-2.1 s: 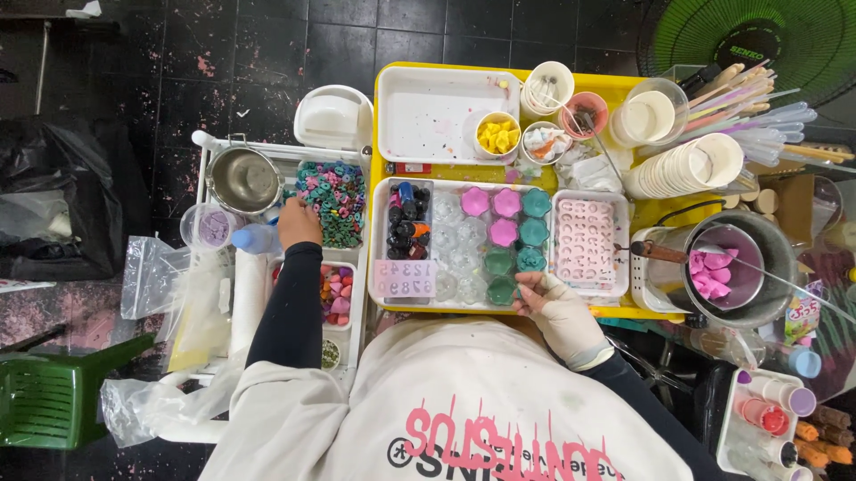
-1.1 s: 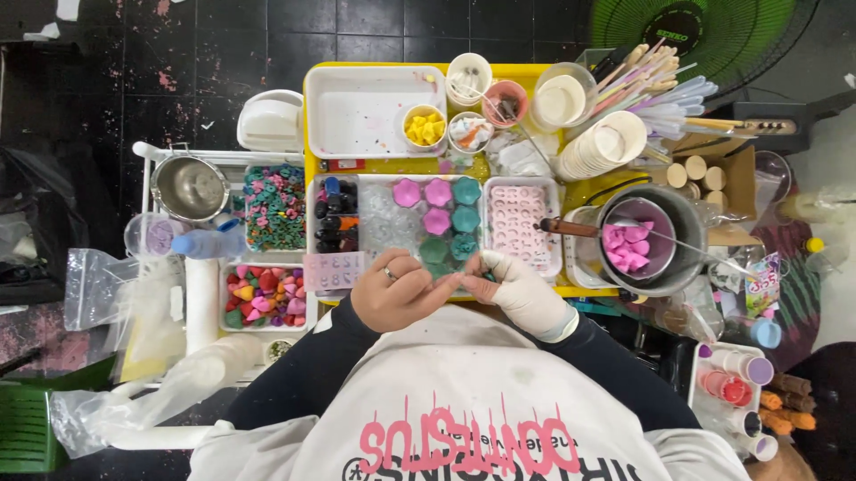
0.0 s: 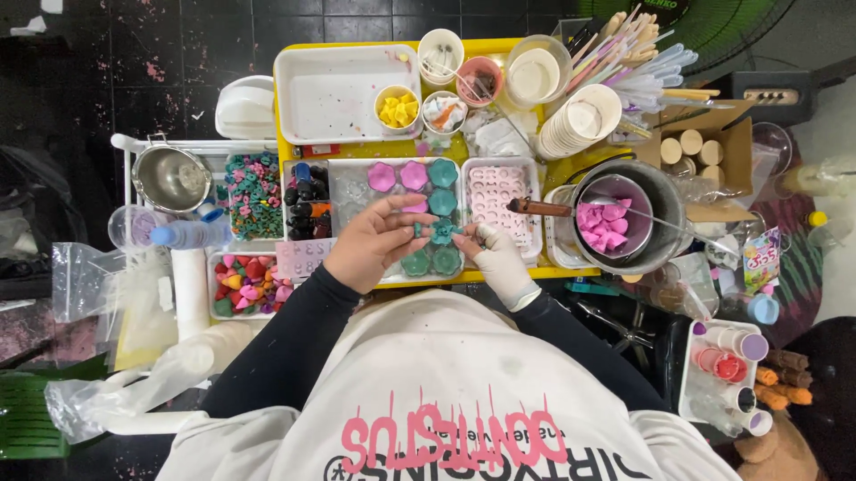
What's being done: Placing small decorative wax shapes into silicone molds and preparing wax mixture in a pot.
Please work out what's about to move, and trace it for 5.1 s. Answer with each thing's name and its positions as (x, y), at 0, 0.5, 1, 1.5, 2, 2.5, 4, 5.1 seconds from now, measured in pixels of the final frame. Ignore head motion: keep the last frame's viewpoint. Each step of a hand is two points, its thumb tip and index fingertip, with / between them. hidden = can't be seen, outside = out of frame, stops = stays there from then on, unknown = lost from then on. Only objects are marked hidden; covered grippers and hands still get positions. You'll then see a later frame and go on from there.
small teal wax letter: (456, 231) (444, 222) (447, 181) (439, 170) (441, 167) (439, 168) hidden hidden
small teal wax letter: (419, 230) (399, 240) (387, 252) (394, 255) (398, 256) (390, 244) (421, 242) (431, 243)
left hand: (409, 234)/(419, 199) (391, 232)/(409, 207) (381, 252)/(389, 222) (382, 256)/(398, 242) (383, 256)/(398, 247) (379, 247)/(392, 234) (408, 251)/(419, 223) (416, 241)/(421, 220)
right hand: (457, 240)/(458, 240) (452, 231)/(452, 230) (445, 181)/(451, 186) (436, 177)/(448, 180) (439, 176)/(453, 168) (448, 181)/(454, 169) (442, 266)/(451, 246) (433, 258)/(442, 252)

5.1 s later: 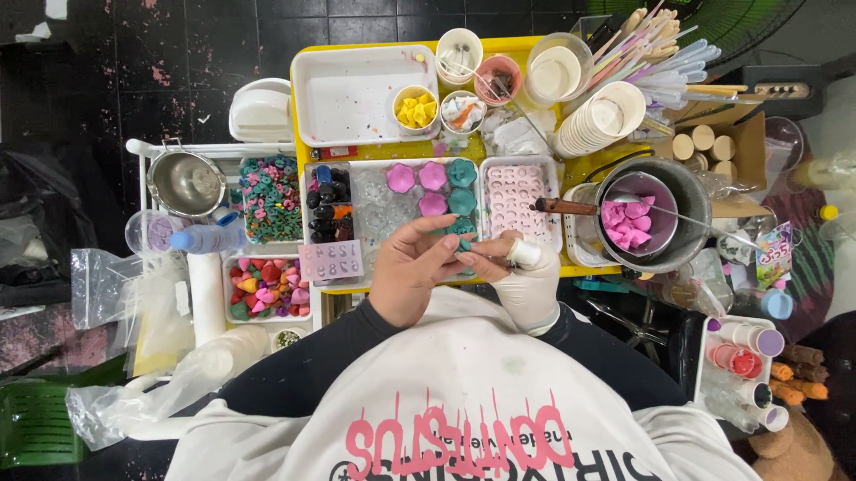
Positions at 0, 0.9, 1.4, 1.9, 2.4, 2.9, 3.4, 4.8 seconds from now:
left hand: (450, 243)/(454, 222) (443, 236)/(444, 215) (446, 241)/(441, 209) (449, 246)/(439, 210) (480, 164)/(489, 141) (474, 164)/(492, 155) (474, 156)/(481, 137) (485, 241)/(489, 218)
right hand: (467, 260)/(476, 253) (466, 260)/(477, 254) (468, 252)/(467, 250) (483, 243)/(480, 246) (490, 219)/(488, 215) (483, 223)/(481, 222) (476, 186)/(476, 184) (539, 188)/(469, 188)

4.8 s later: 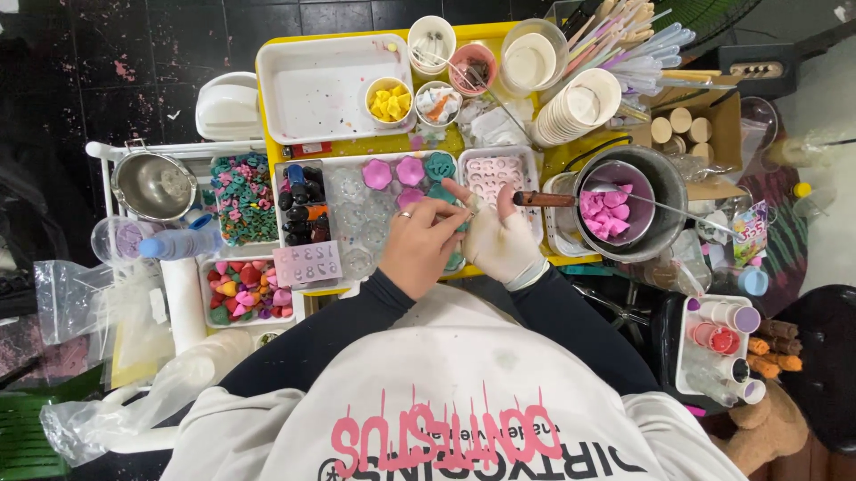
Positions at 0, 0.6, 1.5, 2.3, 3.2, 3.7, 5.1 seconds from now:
left hand: (462, 241)/(465, 217) (419, 237)/(431, 222) (385, 256)/(381, 220) (176, 225)/(171, 216) (237, 197)/(229, 189) (248, 200)/(234, 200) (394, 258)/(387, 252)
right hand: (515, 184)/(444, 186) (466, 227)/(460, 225) (433, 200)/(439, 201) (433, 211)/(440, 205) (442, 224)/(445, 224) (439, 222)/(441, 221) (408, 251)/(403, 247)

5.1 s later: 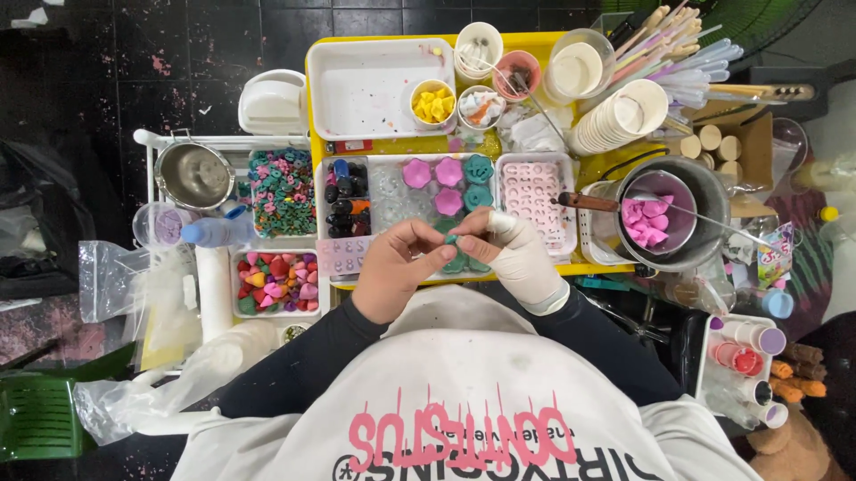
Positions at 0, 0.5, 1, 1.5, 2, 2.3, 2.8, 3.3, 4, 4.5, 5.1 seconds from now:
small teal wax letter: (451, 239) (491, 256) (488, 250) (512, 254) (493, 205) (486, 195) (481, 197) (478, 199) hidden hidden hidden
left hand: (447, 251)/(440, 244) (478, 256)/(492, 274) (483, 254)/(483, 257) (480, 256)/(479, 255) (445, 250)/(456, 238) (437, 261)/(446, 249) (433, 267)/(443, 254) (404, 267)/(411, 255) (295, 202)/(286, 196) (301, 197)/(287, 193) (283, 186)/(274, 190)
right hand: (462, 245)/(457, 240) (502, 252)/(494, 254) (494, 255)/(499, 252) (490, 268)/(494, 237) (493, 221)/(508, 207) (486, 208)/(488, 186) (483, 214)/(485, 189) (485, 207)/(491, 196) (479, 241)/(479, 236) (475, 243)/(476, 238) (483, 240)/(482, 235)

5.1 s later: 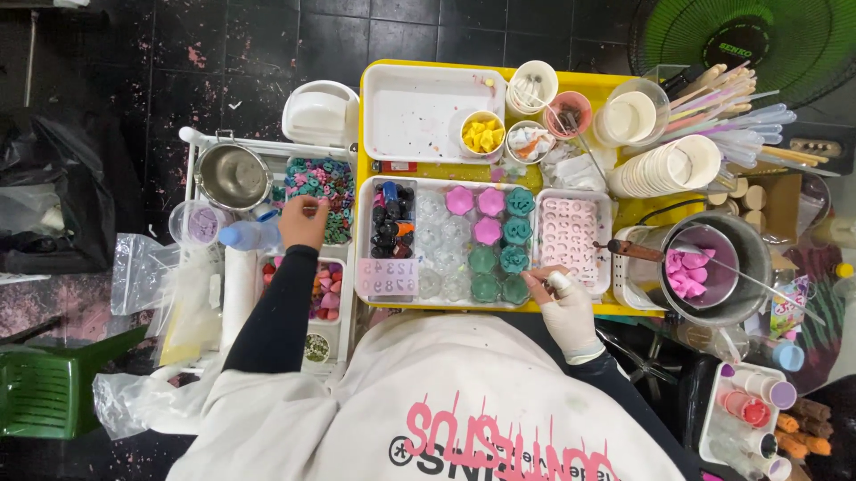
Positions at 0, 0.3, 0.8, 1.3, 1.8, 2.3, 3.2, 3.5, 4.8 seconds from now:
left hand: (325, 202)/(316, 205) (266, 225)/(268, 230) (271, 240)/(276, 241) (306, 224)/(290, 207) (302, 212)/(296, 203) (295, 200)/(285, 198) (295, 202)/(291, 199) (300, 220)/(289, 210) (296, 208)/(290, 214)
right hand: (528, 282)/(527, 277) (516, 279)/(515, 274) (503, 276)/(500, 271) (511, 283)/(509, 278) (513, 286)/(511, 282) (509, 282)/(507, 277) stops

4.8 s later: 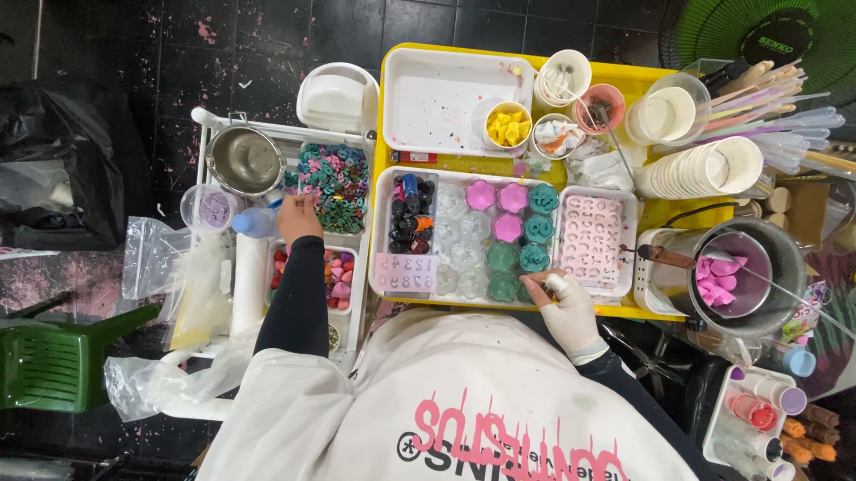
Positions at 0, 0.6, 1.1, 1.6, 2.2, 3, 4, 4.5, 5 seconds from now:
small pink wax letter: hidden hidden hidden (511, 276) (517, 285) (535, 288) (547, 291) (563, 257) (534, 197)
small pink wax letter: hidden hidden hidden (507, 286) (571, 301) (557, 298) hidden hidden hidden
left hand: (311, 195)/(305, 201) (317, 187)/(323, 194) (491, 286)/(490, 290) (507, 267)/(535, 252) (514, 273)/(523, 251) (526, 284)/(527, 280) (554, 317)/(555, 280) (533, 285)/(536, 272) (519, 280)/(525, 267)
right hand: (528, 285)/(527, 280) (536, 282)/(534, 278) (518, 304)/(525, 270) (563, 300)/(559, 277) (563, 313)/(570, 293) (554, 308)/(546, 291) (551, 298)/(544, 292) (569, 267)/(562, 263) (536, 205)/(545, 194)

